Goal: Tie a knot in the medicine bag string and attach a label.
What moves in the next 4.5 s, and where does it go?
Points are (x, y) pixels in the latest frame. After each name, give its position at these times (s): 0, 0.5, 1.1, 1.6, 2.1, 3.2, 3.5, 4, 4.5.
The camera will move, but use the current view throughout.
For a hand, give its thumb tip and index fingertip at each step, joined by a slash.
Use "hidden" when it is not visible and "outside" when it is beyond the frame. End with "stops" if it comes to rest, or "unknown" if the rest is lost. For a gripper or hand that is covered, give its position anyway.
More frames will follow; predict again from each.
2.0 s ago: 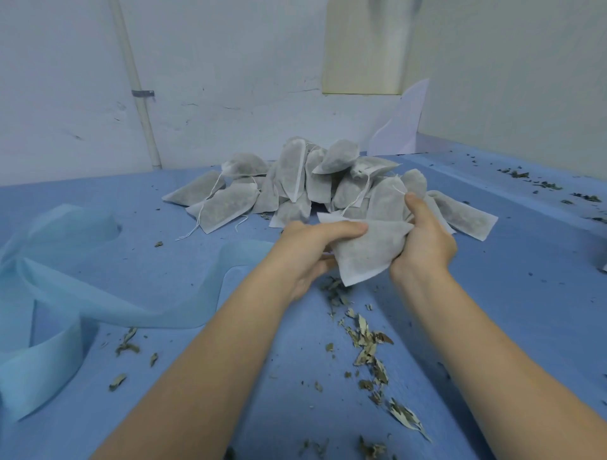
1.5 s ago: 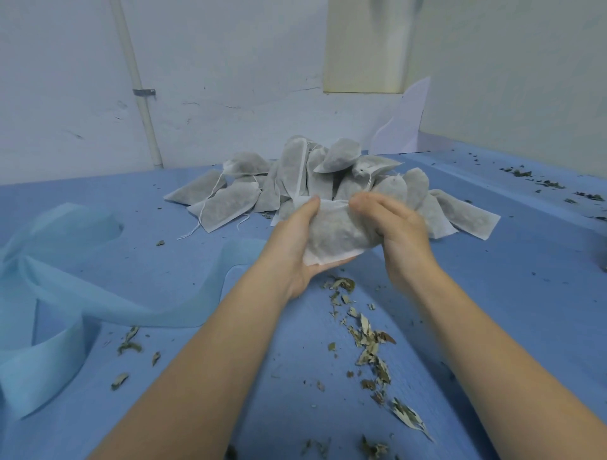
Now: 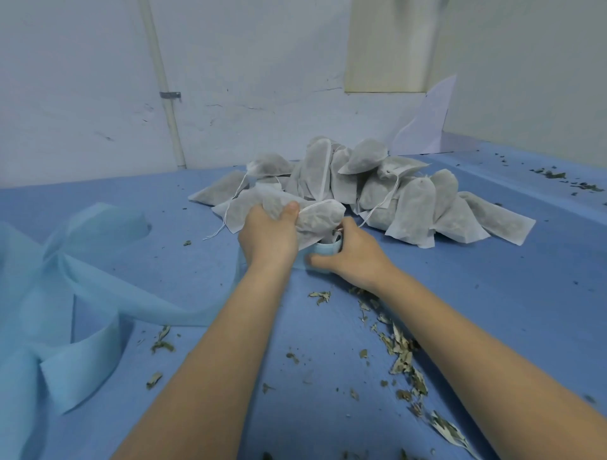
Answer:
white herb-filled drawstring bag: (302, 217) (303, 216) (303, 216) (306, 215) (316, 197) (337, 219) (335, 215) hidden hidden
white herb-filled drawstring bag: (414, 212) (414, 212) (414, 212) (414, 212) (414, 212) (414, 212) (414, 212) (414, 212) (417, 200)
label roll with trailing blue backing strip: (321, 251) (321, 257) (320, 256) (334, 261) stops
small white printed label: hidden (335, 255) (336, 253) (329, 260) (332, 223) (343, 224) (332, 216) hidden hidden
left hand: (285, 198)/(274, 203) (287, 197)/(274, 206) (286, 198)/(274, 207) (287, 198)/(274, 206) (321, 193)/(309, 198) (361, 236)/(345, 224) (332, 199)/(328, 211) (297, 208)/(311, 207) (317, 220)/(329, 213)
right hand: (304, 258)/(325, 232) (329, 262)/(327, 241) (326, 256)/(340, 249) (312, 273)/(328, 266) (331, 228)/(344, 221) (351, 207)/(350, 210) (339, 216)/(369, 192) (252, 162)/(258, 144) (367, 223)/(376, 220)

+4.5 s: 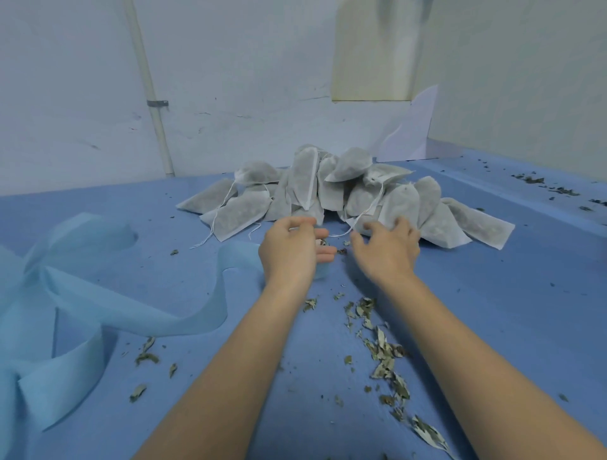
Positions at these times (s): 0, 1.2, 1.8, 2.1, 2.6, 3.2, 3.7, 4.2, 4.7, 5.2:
white herb-filled drawstring bag: (400, 208) (343, 211) (331, 254) (322, 306) (353, 257) (327, 277) (302, 296) (261, 290) (296, 328) (256, 285)
left hand: (303, 228)/(315, 221) (332, 217)/(334, 218) (312, 221)/(313, 228) (376, 252)/(365, 224) (345, 255)/(366, 250) (349, 222)/(349, 246) (342, 211)/(338, 219) (347, 212)/(346, 223) (331, 213)/(338, 225) (349, 224)/(355, 239)
right hand: (354, 230)/(362, 227) (338, 228)/(343, 218) (369, 210)/(385, 253) (349, 214)/(348, 252) (354, 226)/(349, 231) (363, 223)/(379, 243) (355, 226)/(342, 200) (349, 240)/(328, 204) (342, 230)/(343, 238) (351, 231)/(348, 239)

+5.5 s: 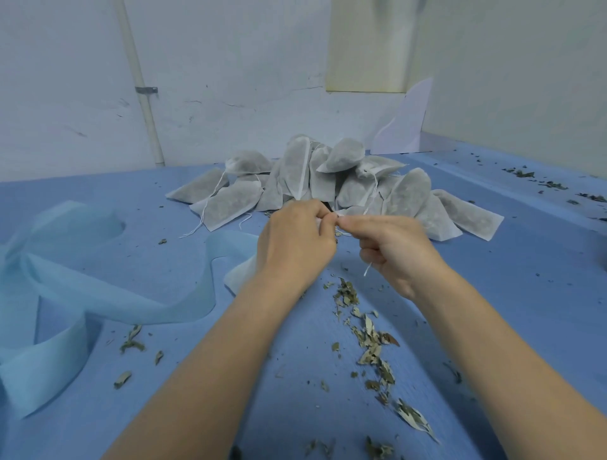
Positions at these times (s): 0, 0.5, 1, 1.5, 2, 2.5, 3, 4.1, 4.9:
white herb-filled drawstring bag: (242, 277) (251, 286) (249, 286) (252, 282) (335, 301) (354, 268) (365, 241) (328, 222) (281, 203)
label roll with trailing blue backing strip: hidden hidden hidden hidden hidden hidden hidden (312, 260) (292, 250)
left hand: (330, 207)/(333, 217) (327, 213)/(332, 214) (339, 207)/(338, 213) (340, 200)/(346, 208) (307, 190)/(311, 192) (351, 198)/(335, 215) (364, 230)/(362, 230) (318, 221)/(317, 221) (269, 197)/(267, 201)
right hand: (337, 222)/(333, 226) (341, 223)/(338, 225) (343, 215)/(340, 222) (346, 202)/(337, 209) (336, 199)/(339, 210) (382, 188)/(384, 197) (401, 194)/(406, 201) (355, 199)/(349, 198) (289, 259)/(289, 229)

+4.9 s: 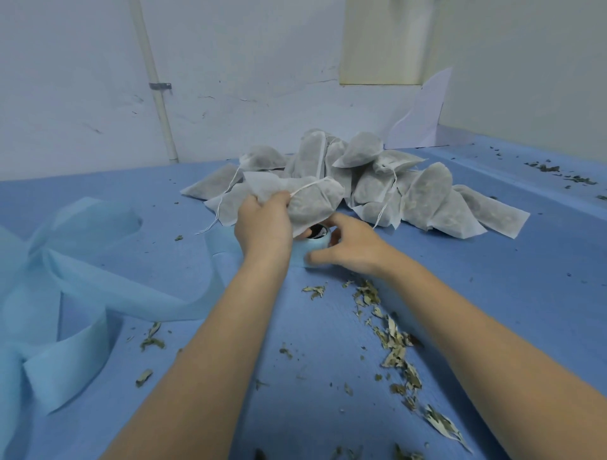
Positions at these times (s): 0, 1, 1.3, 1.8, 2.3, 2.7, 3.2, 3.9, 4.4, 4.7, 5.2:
white herb-filled drawstring bag: (299, 199) (305, 208) (306, 209) (307, 199) (323, 196) (332, 198) (347, 207) (331, 209) (249, 126) hidden hidden
white herb-filled drawstring bag: (230, 202) (230, 202) (230, 202) (230, 202) (230, 202) (230, 202) (230, 202) (230, 202) (230, 202) (230, 202) (248, 179)
small white printed label: hidden (333, 252) (324, 253) (315, 257) (335, 223) (347, 216) (356, 217) (332, 209) (249, 113) hidden hidden
left hand: (287, 193)/(285, 197) (285, 199)/(282, 210) (285, 200)/(284, 212) (292, 190)/(291, 197) (326, 205)/(326, 196) (342, 212)/(341, 200) (362, 229)/(348, 202) (329, 188)/(325, 199) (304, 200)/(319, 200) (287, 196)/(297, 200) (233, 194)/(234, 182)
right hand: (306, 257)/(306, 226) (326, 252)/(336, 249) (322, 256)/(332, 258) (301, 265)/(312, 258) (335, 221)/(342, 215) (341, 215)/(352, 202) (359, 193)/(353, 196) (343, 210)/(372, 196) (284, 128)/(302, 127) (263, 150)/(254, 162) (245, 202)/(243, 203)

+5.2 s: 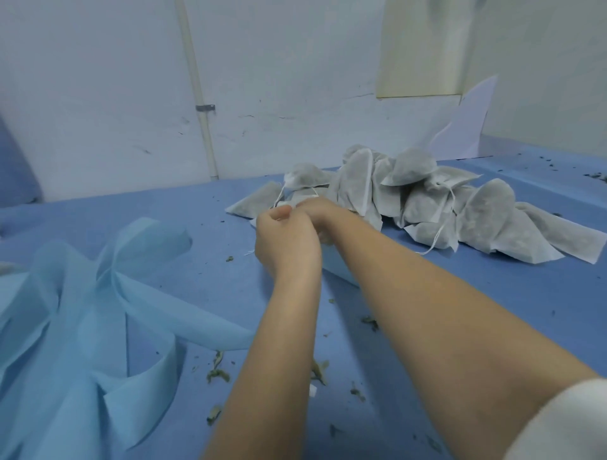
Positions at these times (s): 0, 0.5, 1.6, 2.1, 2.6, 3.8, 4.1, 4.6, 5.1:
white herb-filled drawstring bag: (299, 200) (296, 200) (389, 237) (443, 264) (412, 235) (379, 316) (390, 312) (392, 311) (396, 306)
left hand: (291, 219)/(289, 205) (292, 217)/(293, 207) (355, 220)/(357, 220) (455, 238)/(440, 214) (436, 247)/(402, 227) (438, 239)/(435, 270) (442, 241)/(446, 277) (422, 224)/(434, 229) (428, 223)/(430, 229)
right hand: (294, 223)/(293, 224) (300, 201)/(304, 200) (430, 217)/(416, 223) (445, 211)/(437, 247) (422, 228)/(398, 225) (436, 219)/(430, 243) (448, 209)/(481, 260) (456, 245)/(459, 240) (431, 237)/(416, 199)

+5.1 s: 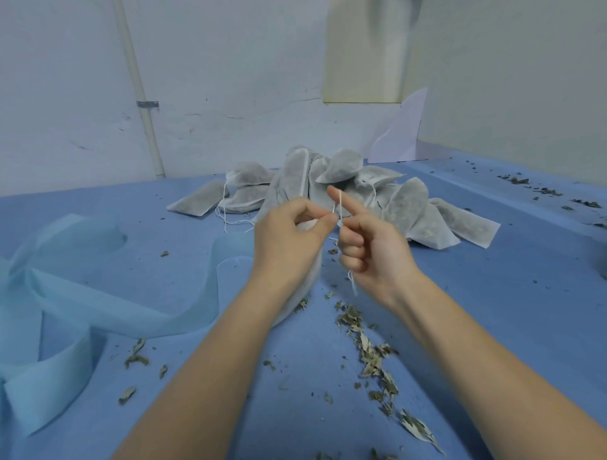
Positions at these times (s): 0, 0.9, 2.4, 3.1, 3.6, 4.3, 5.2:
white herb-filled drawstring bag: (303, 285) (301, 292) (259, 294) (323, 265) (336, 300) (362, 252) (316, 223)
left hand: (334, 212)/(335, 217) (312, 206)/(327, 217) (334, 211)/(337, 206) (331, 202)/(338, 212) (287, 196)/(296, 196) (363, 242)/(355, 244) (305, 214)/(303, 214)
right hand: (341, 225)/(326, 191) (322, 229)/(319, 240) (339, 220)/(338, 222) (339, 212)/(333, 216) (330, 213)/(334, 219) (400, 199)/(407, 216) (356, 204)/(345, 196)

